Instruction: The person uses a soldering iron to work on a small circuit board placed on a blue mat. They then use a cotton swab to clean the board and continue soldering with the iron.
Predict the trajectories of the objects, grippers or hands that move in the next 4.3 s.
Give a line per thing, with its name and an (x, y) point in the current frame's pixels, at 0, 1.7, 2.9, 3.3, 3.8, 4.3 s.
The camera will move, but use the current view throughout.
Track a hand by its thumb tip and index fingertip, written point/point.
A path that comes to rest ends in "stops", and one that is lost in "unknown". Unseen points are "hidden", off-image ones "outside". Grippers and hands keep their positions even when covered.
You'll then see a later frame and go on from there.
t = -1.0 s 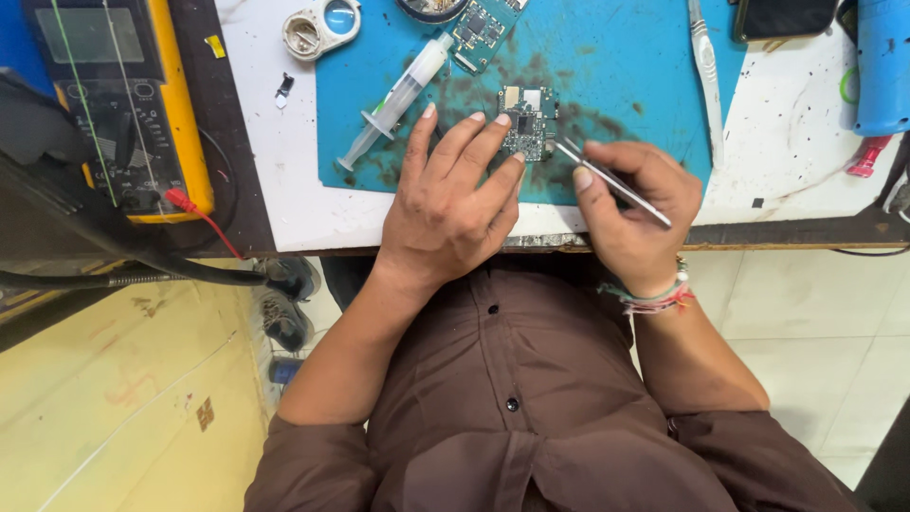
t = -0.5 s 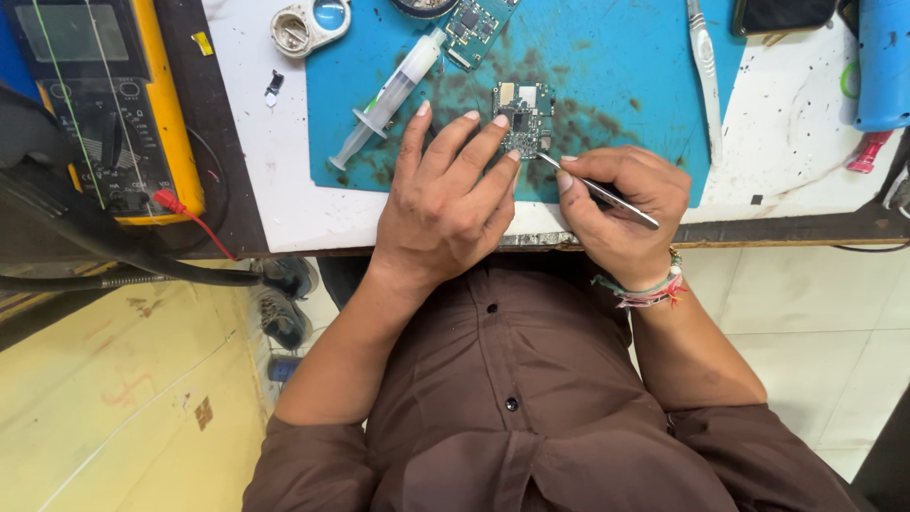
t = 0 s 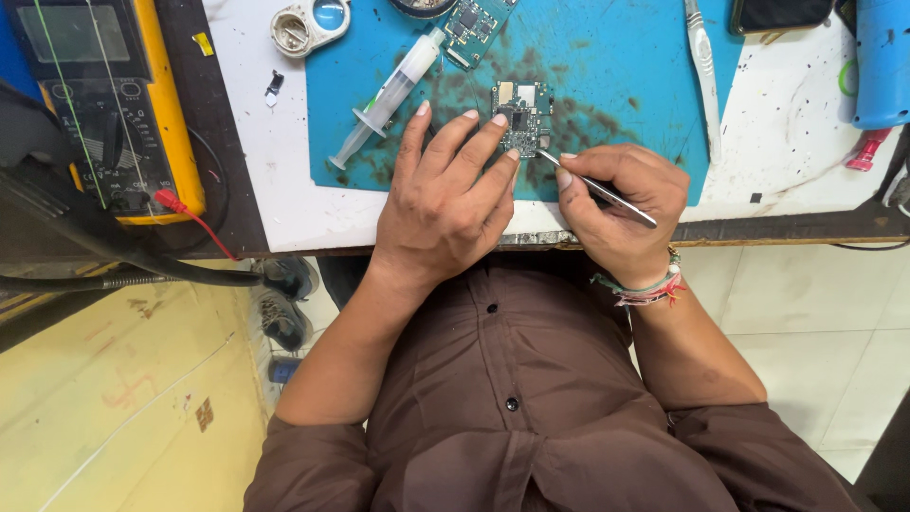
metal tweezers: (599, 189) (617, 62) stops
left hand: (509, 183)/(511, 152) (503, 183)/(499, 123) (500, 183)/(500, 155) stops
right hand: (565, 170)/(569, 159) outside (585, 201)/(604, 200) stops

